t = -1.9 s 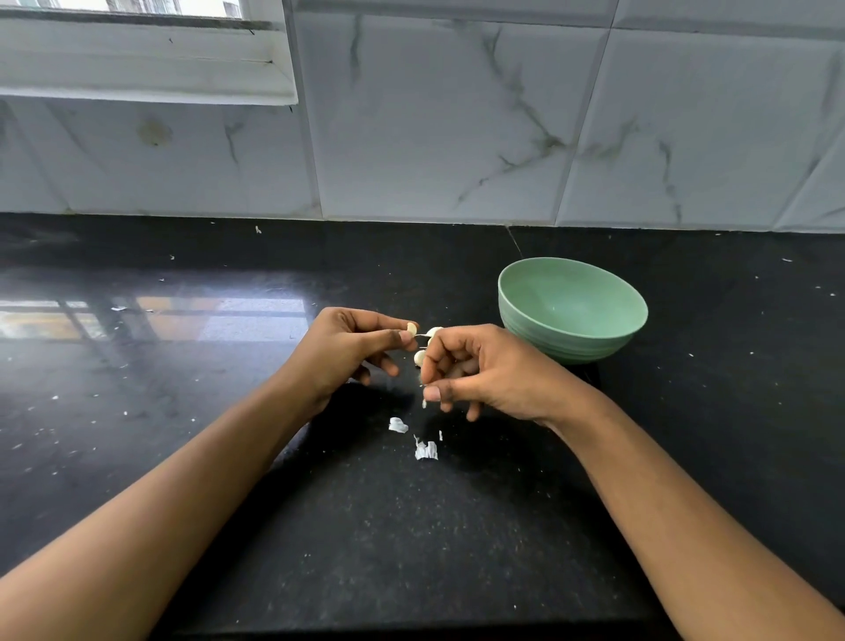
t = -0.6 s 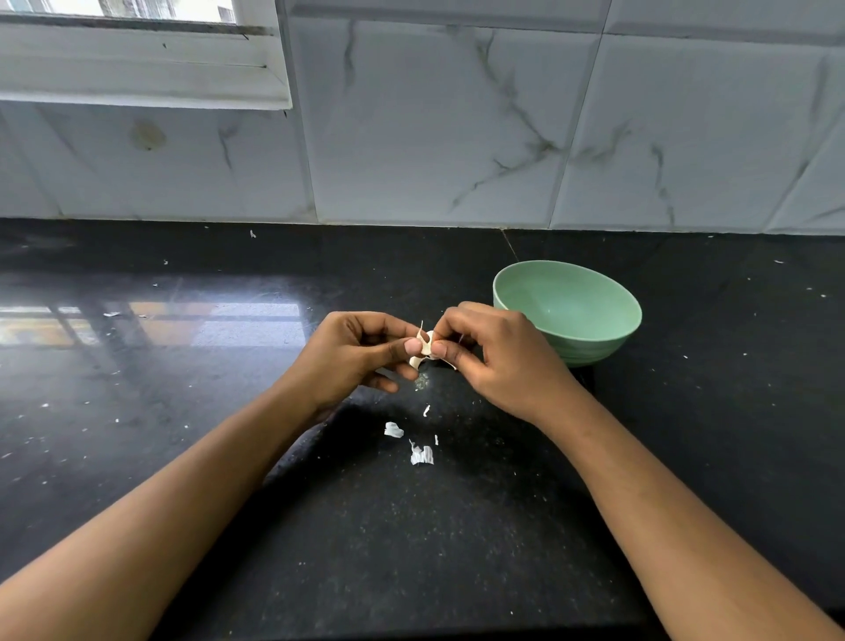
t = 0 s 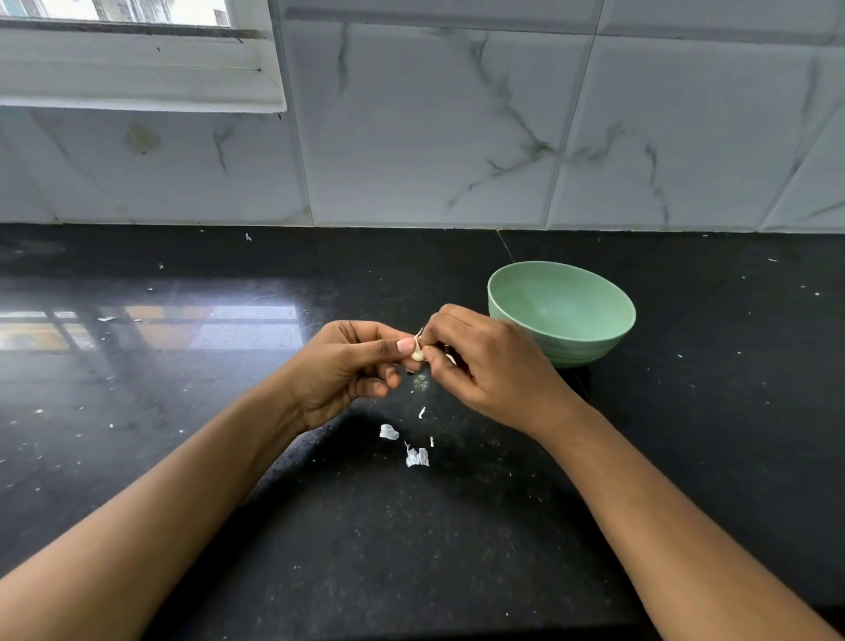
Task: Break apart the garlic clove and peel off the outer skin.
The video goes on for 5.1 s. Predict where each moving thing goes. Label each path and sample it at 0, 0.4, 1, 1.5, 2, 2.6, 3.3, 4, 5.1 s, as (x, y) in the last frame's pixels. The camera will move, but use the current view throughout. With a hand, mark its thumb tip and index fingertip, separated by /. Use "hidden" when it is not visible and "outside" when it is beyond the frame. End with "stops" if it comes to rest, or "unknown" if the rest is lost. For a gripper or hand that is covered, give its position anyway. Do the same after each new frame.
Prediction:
small garlic clove: (417, 348) (421, 340) (406, 330) (414, 338) (417, 342) (424, 346) (426, 345) (408, 330) (410, 343)
left hand: (414, 348)/(424, 354) (417, 347)/(424, 345) (408, 338)/(409, 333) (411, 341)/(412, 336) (417, 345)/(415, 342) (423, 353)/(422, 337) (426, 351)/(424, 333) (407, 333)/(407, 329) (408, 343)/(415, 333)
right hand: (429, 345)/(429, 350) (438, 315)/(443, 324) (421, 401)/(429, 385) (419, 349)/(420, 344) (420, 352)/(425, 347) (413, 350)/(431, 348) (415, 347)/(431, 353) (437, 349)/(443, 355) (421, 410)/(420, 398)

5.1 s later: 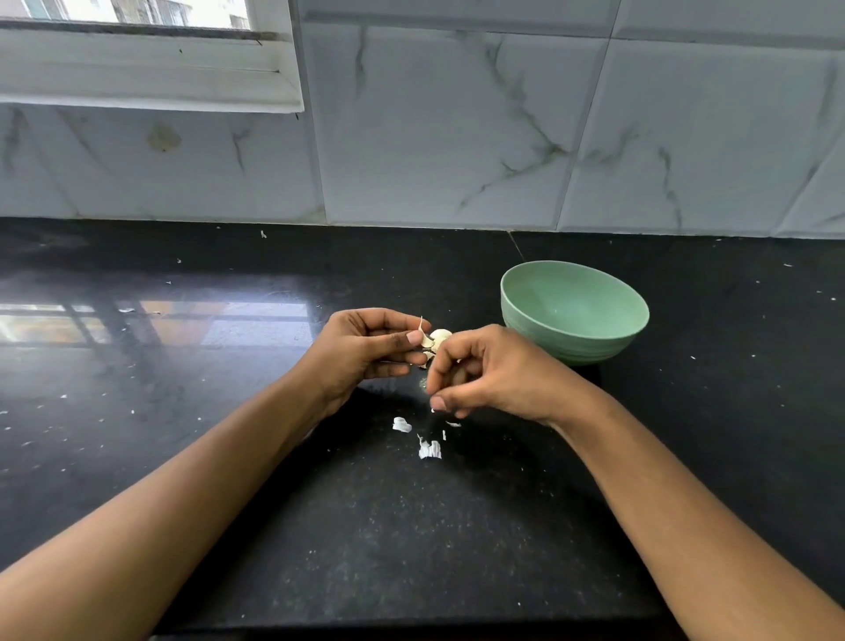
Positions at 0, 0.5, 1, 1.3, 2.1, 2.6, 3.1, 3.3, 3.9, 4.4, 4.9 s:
left hand: (423, 337)/(429, 328) (430, 342)/(433, 332) (428, 340)/(434, 329) (428, 341)/(436, 331) (415, 325)/(421, 308) (416, 328)/(421, 322) (418, 325)/(421, 321) (421, 328)/(427, 324) (425, 329)/(429, 327) (427, 336)/(428, 334) (423, 332)/(428, 325)
right hand: (434, 404)/(433, 392) (437, 348)/(440, 349) (437, 342)/(442, 348) (435, 343)/(441, 351) (437, 382)/(446, 380) (437, 373)/(427, 374) (434, 341)/(433, 323) (435, 337)/(437, 324) (435, 339)/(446, 333) (442, 347)/(449, 343) (438, 338)/(447, 340)

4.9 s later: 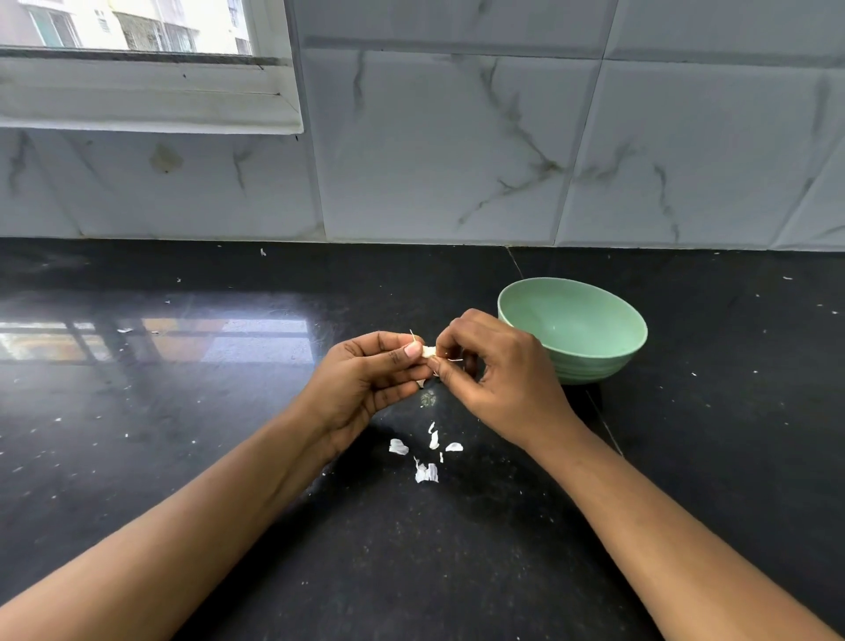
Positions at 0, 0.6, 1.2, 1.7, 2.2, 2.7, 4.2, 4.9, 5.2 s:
small garlic clove: (428, 350) (424, 341) (412, 335) (419, 346) (425, 351) (427, 351) (435, 352) stops
left hand: (418, 352)/(424, 344) (418, 343)/(422, 336) (408, 333)/(410, 328) (414, 341)/(416, 330) (420, 348)/(423, 337) (422, 350)/(425, 343) (431, 349)/(428, 350) (436, 355)/(436, 358) (435, 353)/(437, 356)
right hand: (434, 358)/(443, 359) (432, 348)/(436, 352) (428, 367)/(445, 366) (449, 422)/(457, 401) (436, 416)/(453, 400) (459, 356)/(433, 386) (439, 357)/(443, 350) (439, 368)/(446, 350) (444, 368)/(445, 349)

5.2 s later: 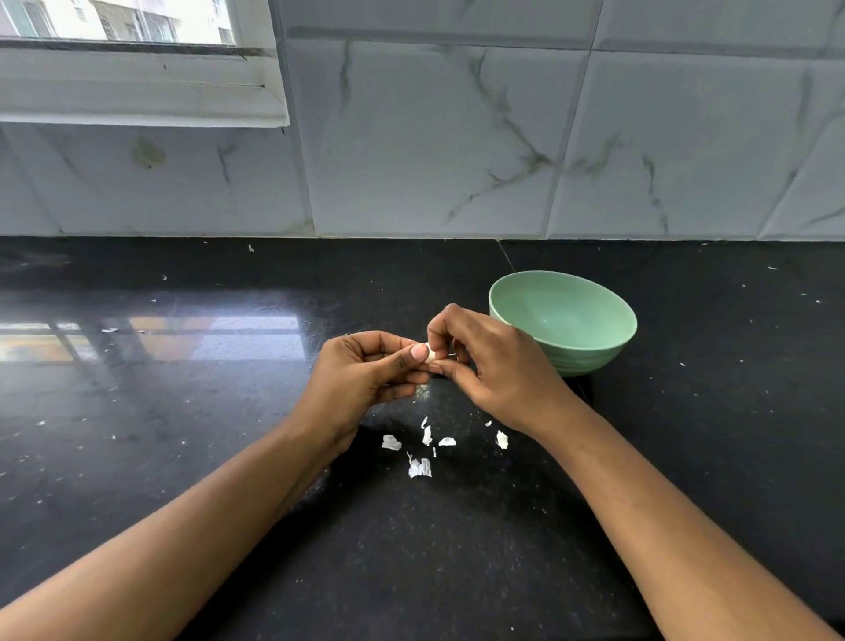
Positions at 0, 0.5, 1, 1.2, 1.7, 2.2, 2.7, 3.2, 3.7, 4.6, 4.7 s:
small garlic clove: (429, 353) (430, 351) (429, 352) (430, 349) (415, 330) (418, 338) (422, 340) (422, 342) (426, 338) stops
left hand: (427, 349)/(428, 353) (428, 354)/(431, 349) (430, 354)/(428, 348) (428, 353)/(427, 348) (407, 336)/(409, 328) (411, 341)/(412, 330) (419, 341)/(422, 326) (416, 344)/(422, 335) (417, 343)/(426, 331) (422, 340)/(438, 347) (424, 340)/(439, 346)
right hand: (435, 364)/(436, 345) (436, 360)/(439, 338) (437, 362)/(429, 338) (434, 359)/(434, 332) (434, 354)/(450, 317) (429, 374)/(433, 332) (424, 346)/(445, 305) (423, 342)/(443, 304) (436, 326)/(455, 293) (423, 337)/(434, 279) (423, 336)/(436, 289)

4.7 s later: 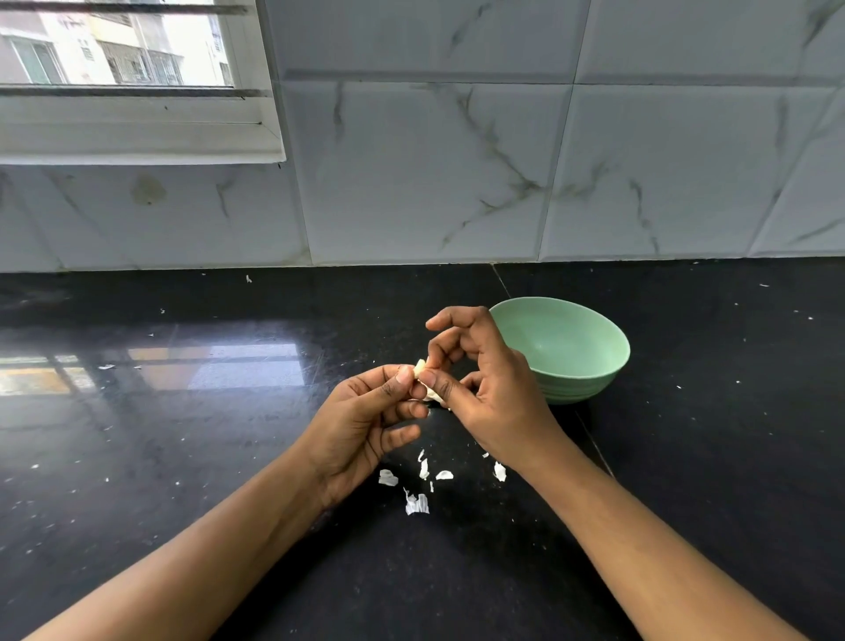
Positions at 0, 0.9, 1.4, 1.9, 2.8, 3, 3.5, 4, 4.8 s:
small garlic clove: (420, 369) (421, 367) (421, 365) (422, 363) (420, 359) (416, 357) (424, 368) (408, 354) (416, 365)
right hand: (416, 370)/(427, 326) (415, 375)/(424, 325) (414, 371)/(435, 327) (416, 367)/(435, 329) (413, 364)/(454, 322) (417, 367)/(448, 312) (423, 364)/(445, 320) (417, 383)/(434, 329) (421, 375)/(431, 351)

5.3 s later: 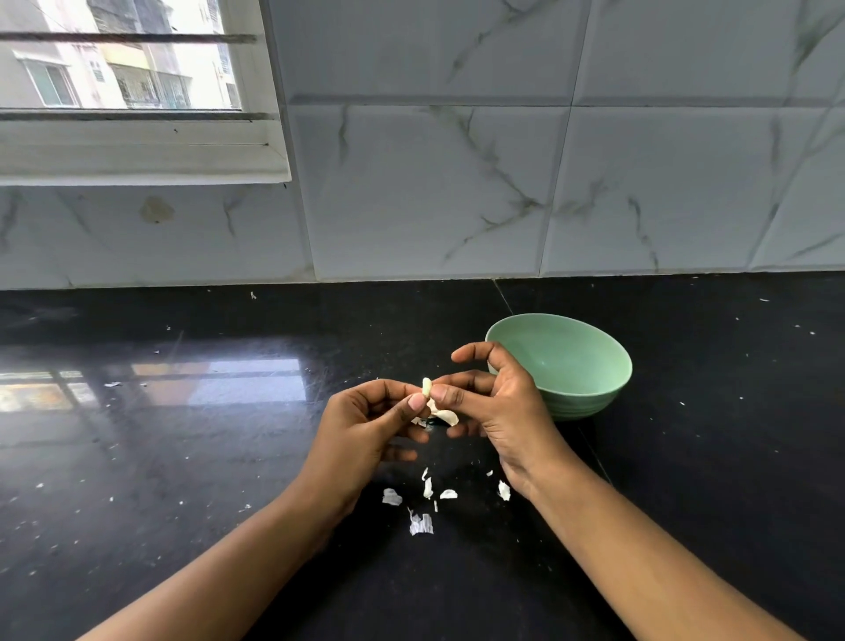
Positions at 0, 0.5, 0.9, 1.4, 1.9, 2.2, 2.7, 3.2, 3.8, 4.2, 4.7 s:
left hand: (426, 399)/(430, 401) (427, 398)/(434, 402) (422, 394)/(424, 396) (422, 399)/(418, 405) (423, 405)/(420, 406) (431, 408)/(423, 408) (414, 393)/(413, 404) (413, 397)/(411, 409) (412, 393)/(412, 403) (409, 390)/(410, 405) (403, 391)/(404, 407)
right hand: (427, 387)/(451, 354) (423, 388)/(439, 348) (432, 384)/(451, 346) (430, 448)/(428, 404) (436, 413)/(439, 386) (423, 404)/(422, 398) (420, 402)/(419, 394) (420, 402)/(422, 402) (422, 395)/(418, 410) (423, 388)/(420, 414) (421, 407)/(428, 408)

